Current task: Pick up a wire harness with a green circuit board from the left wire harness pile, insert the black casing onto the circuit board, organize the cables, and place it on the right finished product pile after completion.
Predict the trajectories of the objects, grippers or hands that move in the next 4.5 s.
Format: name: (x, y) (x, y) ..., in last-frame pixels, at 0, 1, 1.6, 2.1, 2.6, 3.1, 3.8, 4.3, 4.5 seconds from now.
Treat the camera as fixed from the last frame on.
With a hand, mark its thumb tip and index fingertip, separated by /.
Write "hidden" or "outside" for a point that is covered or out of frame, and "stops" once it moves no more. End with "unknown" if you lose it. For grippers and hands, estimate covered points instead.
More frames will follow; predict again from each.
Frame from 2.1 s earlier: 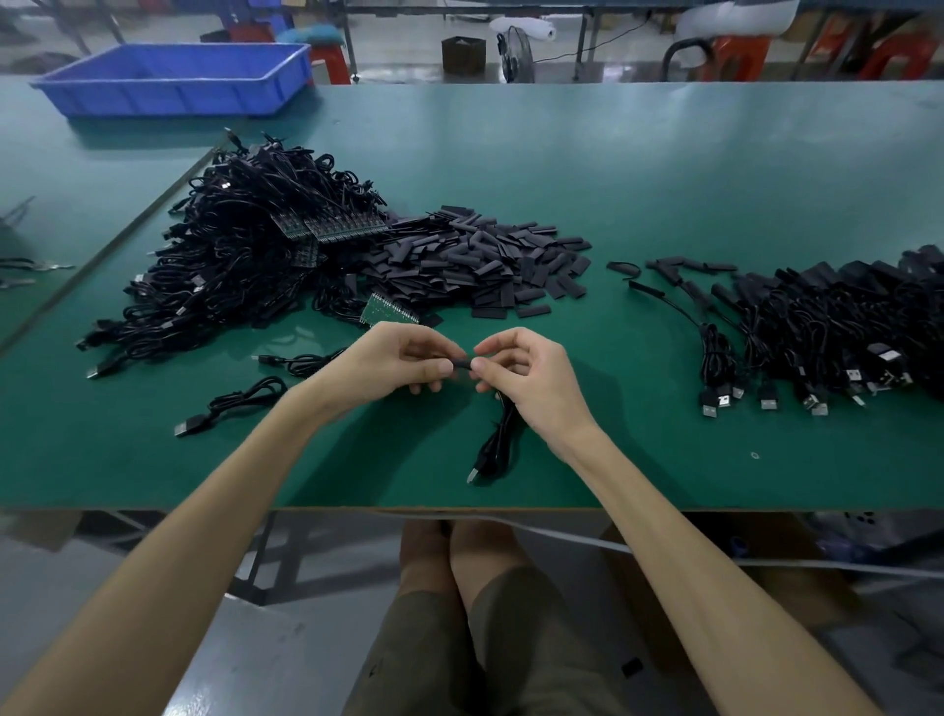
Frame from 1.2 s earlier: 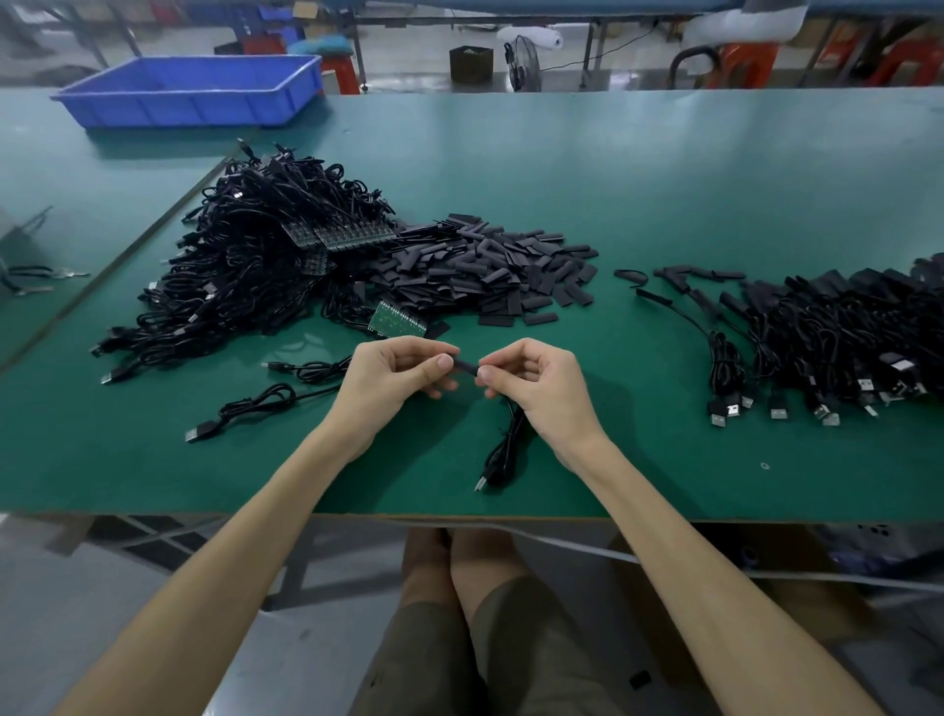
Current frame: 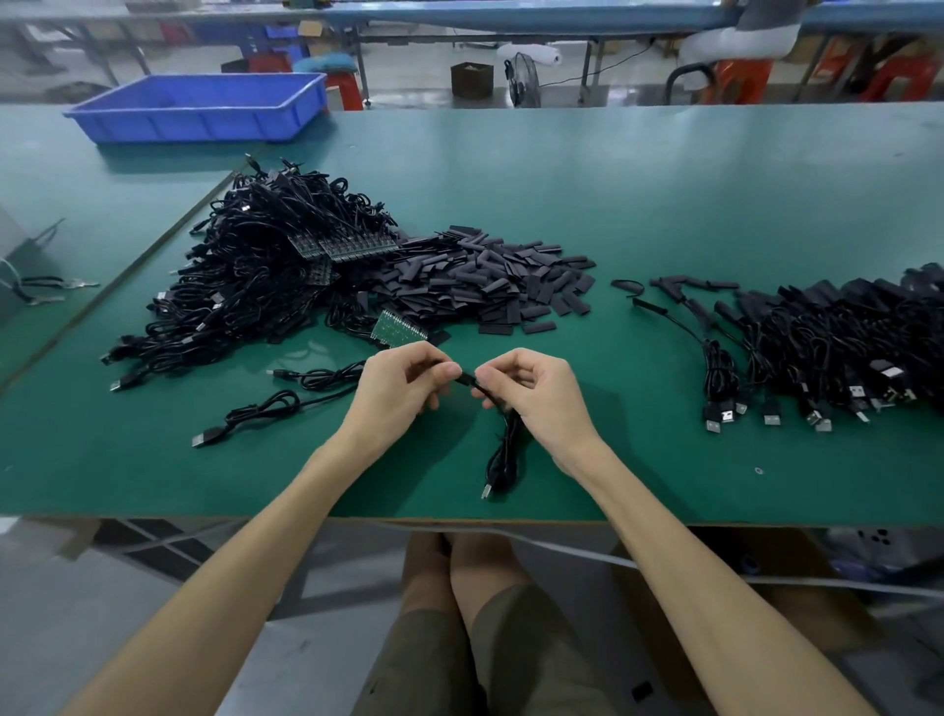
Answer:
coiled black USB cable: (506, 455) (514, 350) (674, 391) (722, 393) stops
black casing sleeve: (465, 379) (541, 314) (610, 311) (656, 309) (662, 335) stops
coiled black USB cable: (319, 379) (319, 379) (319, 379) (319, 379) (319, 379) (377, 382) (418, 397) (431, 398) (429, 397)
green circuit board panel: (397, 331) (397, 331) (397, 331) (397, 331) (397, 331) (431, 349) (465, 358) (474, 356) (474, 355)
coiled black USB cable: (255, 412) (255, 412) (255, 412) (255, 412) (255, 412) (249, 417) (297, 401) (309, 400) (310, 400)
left hand: (454, 369)/(452, 377) (534, 333)/(536, 320) (673, 371)/(650, 367) (716, 378)/(713, 351) (510, 309)/(522, 306) (438, 360)/(425, 345) (475, 368)/(473, 368) (478, 363)/(478, 361) (477, 361)/(477, 361)
right hand: (479, 375)/(483, 376) (539, 341)/(525, 343) (503, 366)/(487, 363) (509, 364)/(495, 361) (500, 375)/(486, 378) (484, 371)/(484, 357) (479, 371)/(490, 377) (485, 364)/(499, 378) (484, 365)/(498, 378)

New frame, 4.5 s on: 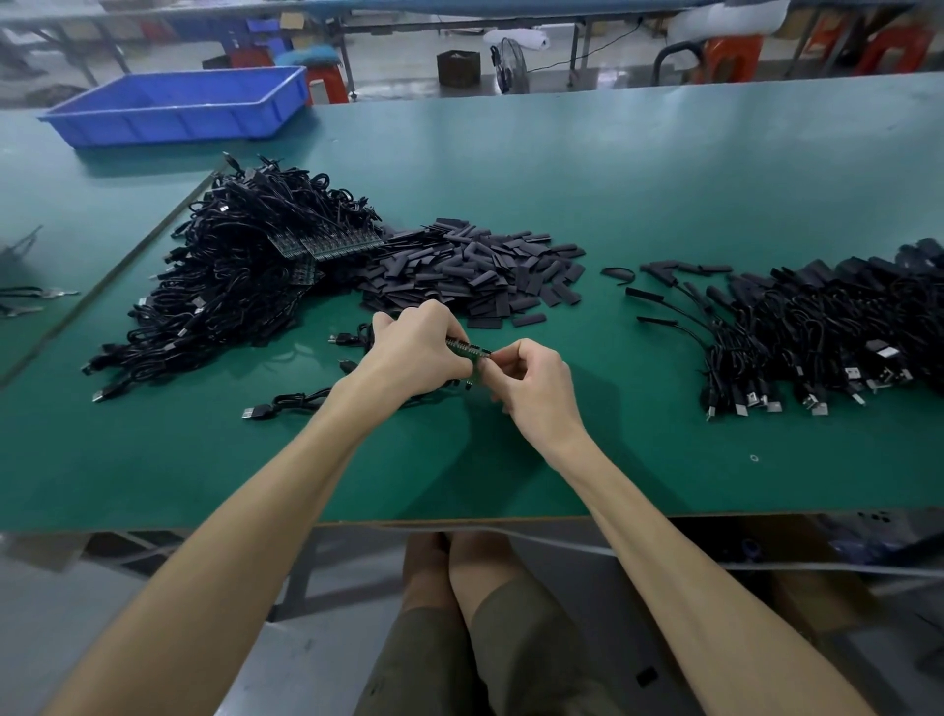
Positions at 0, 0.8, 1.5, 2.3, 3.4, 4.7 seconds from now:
coiled black USB cable: (422, 393) (433, 375) (492, 419) (498, 419) (494, 432) (488, 430)
black casing sleeve: hidden hidden hidden (482, 342) (472, 356) (458, 356)
green circuit board panel: (463, 348) (415, 324) (406, 323) (395, 323) stops
coiled black USB cable: (297, 402) (253, 416) stops
left hand: (468, 355)/(468, 355) (398, 330)/(418, 324) (426, 327)/(430, 300) (470, 346)/(484, 341) (432, 355)/(473, 343) (414, 360)/(458, 346)
right hand: (475, 358)/(489, 371) (488, 354)/(486, 360) (522, 329)/(523, 333) (522, 332)/(514, 340) (493, 352)/(502, 350) (492, 351)/(480, 348)

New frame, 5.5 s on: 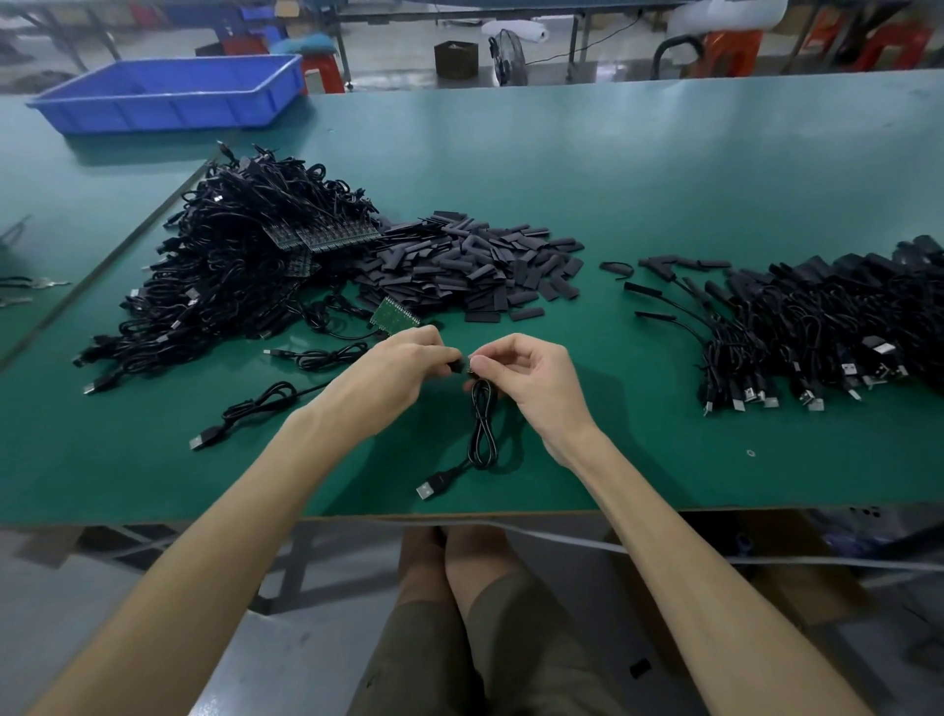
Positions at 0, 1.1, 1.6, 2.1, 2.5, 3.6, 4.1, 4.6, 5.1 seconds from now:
coiled black USB cable: (481, 430) (486, 432) (479, 424) (501, 428) (505, 432) (513, 438) stops
black casing sleeve: (456, 365) (455, 373) (440, 363) (436, 372) (444, 371) (437, 376) (445, 376) (442, 373) (452, 375)
left hand: (419, 362)/(459, 353) (444, 373)/(458, 372) (420, 359)/(426, 378) (432, 358)/(439, 377) (437, 363)/(437, 370) (447, 383)/(458, 364) (446, 383)/(454, 362) (442, 380)/(450, 357) (449, 382)/(458, 362)

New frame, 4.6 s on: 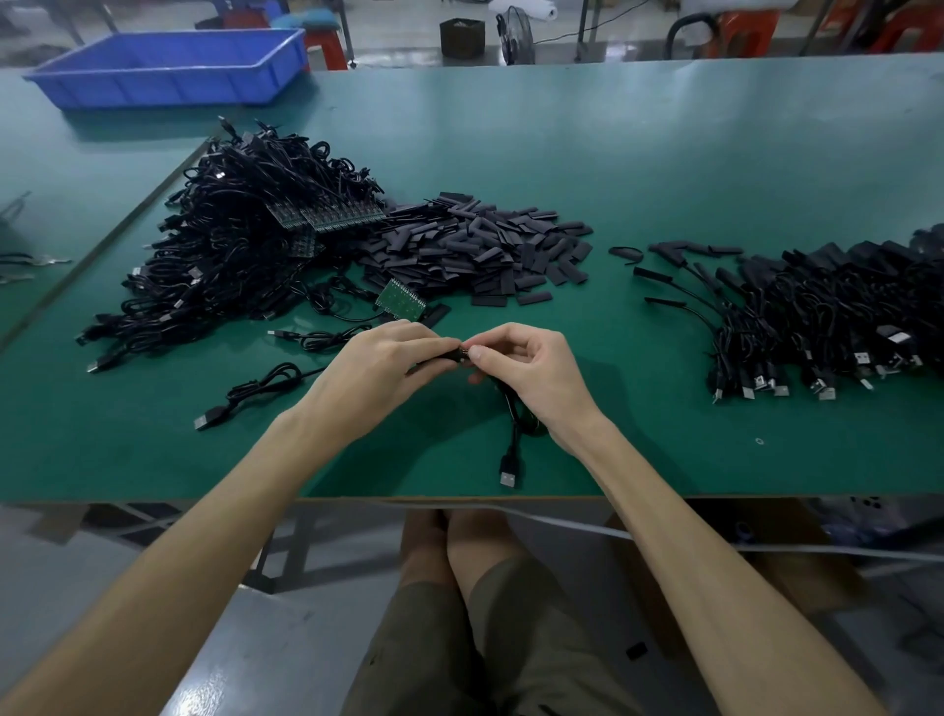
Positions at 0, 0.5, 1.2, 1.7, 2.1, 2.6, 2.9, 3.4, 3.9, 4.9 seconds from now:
coiled black USB cable: (521, 419) (519, 420) (513, 425) (509, 417) (510, 418) (514, 416) (515, 417) (517, 418) (502, 410) (684, 349)
black casing sleeve: (447, 357) (457, 359) (456, 362) (454, 349) (451, 351) (454, 355) (453, 359) (450, 360) (457, 327) hidden
left hand: (447, 364)/(455, 341) (454, 367)/(463, 346) (451, 369)/(460, 347) (435, 350)/(437, 337) (428, 347)/(430, 343) (437, 358)/(461, 342) (438, 362)/(460, 344) (434, 363)/(456, 347) (441, 308)/(444, 309) (674, 329)/(666, 348)

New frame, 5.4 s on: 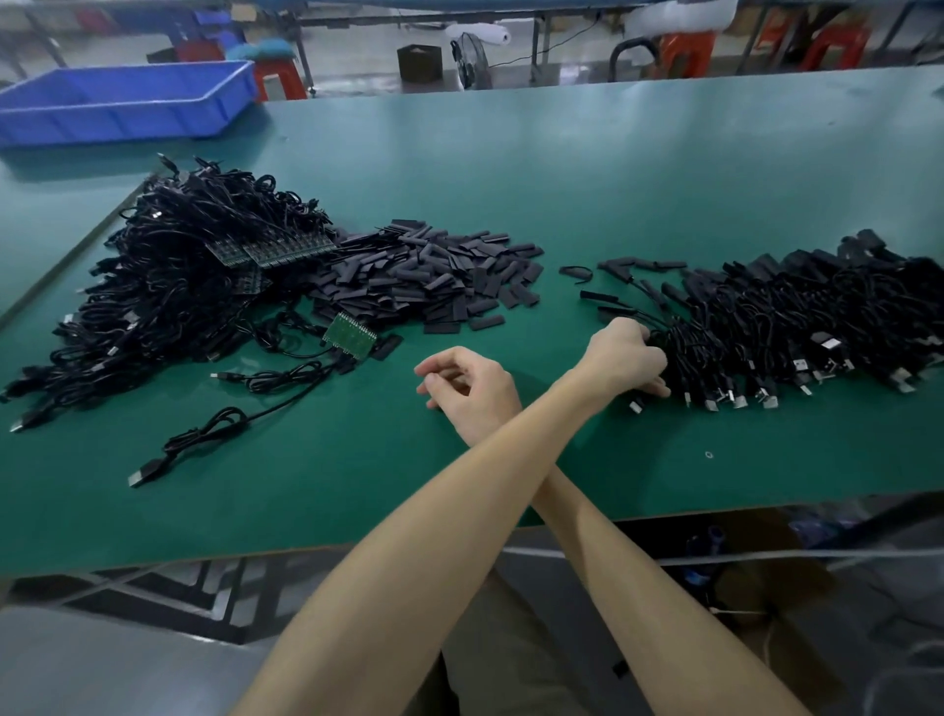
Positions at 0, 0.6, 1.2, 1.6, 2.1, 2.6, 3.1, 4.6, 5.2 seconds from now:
coiled black USB cable: (276, 379) (276, 379) (369, 391) (381, 397) (396, 391) (407, 386) (434, 413) (419, 424) (429, 429)
green circuit board panel: (350, 337) (350, 337) (404, 344) (413, 352) (400, 336) (366, 342) (332, 349) stops
coiled black USB cable: (202, 435) (202, 435) (213, 429) (222, 425) (231, 425) (172, 458) stops

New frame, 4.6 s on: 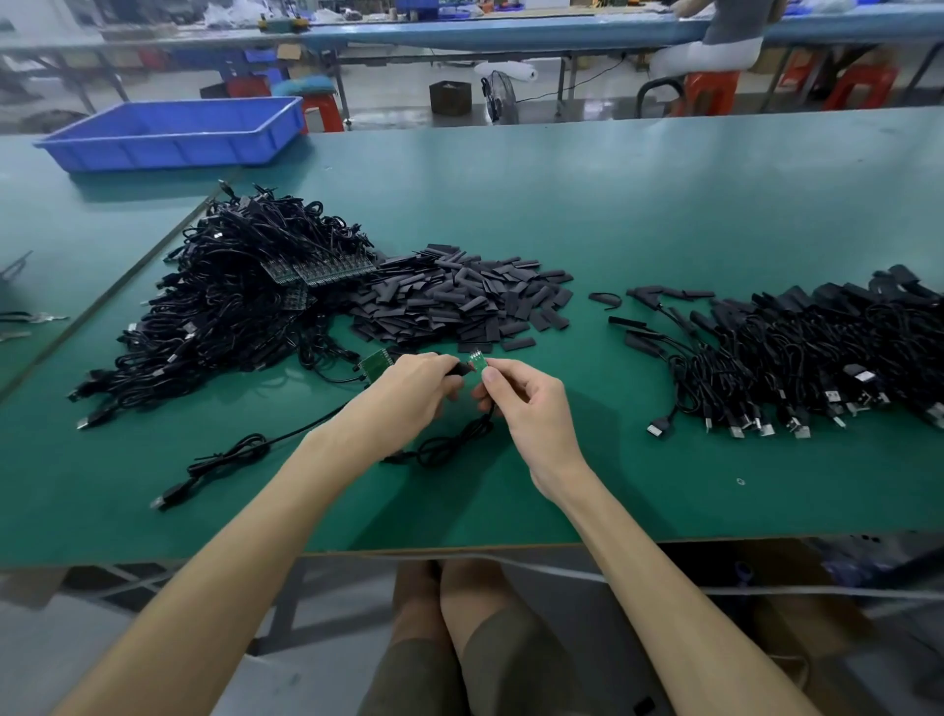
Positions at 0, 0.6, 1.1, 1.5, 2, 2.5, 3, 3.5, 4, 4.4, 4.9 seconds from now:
coiled black USB cable: (448, 441) (459, 447) (462, 455) (458, 464) (461, 479) (464, 473) (467, 473) (467, 477) (474, 481) (474, 482) (486, 481)
black casing sleeve: (459, 369) (456, 371) (452, 374) (450, 387) (454, 401) (450, 389) (448, 390) (446, 394) stops
left hand: (452, 374)/(450, 394) (422, 381)/(449, 377) (408, 385)/(445, 374) (398, 390)/(448, 378) (413, 405)/(447, 399) (409, 392)/(447, 381) (404, 394)/(446, 381) (397, 402)/(445, 386) (405, 406)/(446, 397) (419, 408)/(447, 400) (417, 415)/(457, 392)
right hand: (489, 373)/(478, 367) (491, 376)/(483, 377) (482, 380)/(476, 386) (468, 387)/(463, 391) (465, 391)/(473, 397) (464, 384)/(471, 392) (466, 396)/(466, 398) stops

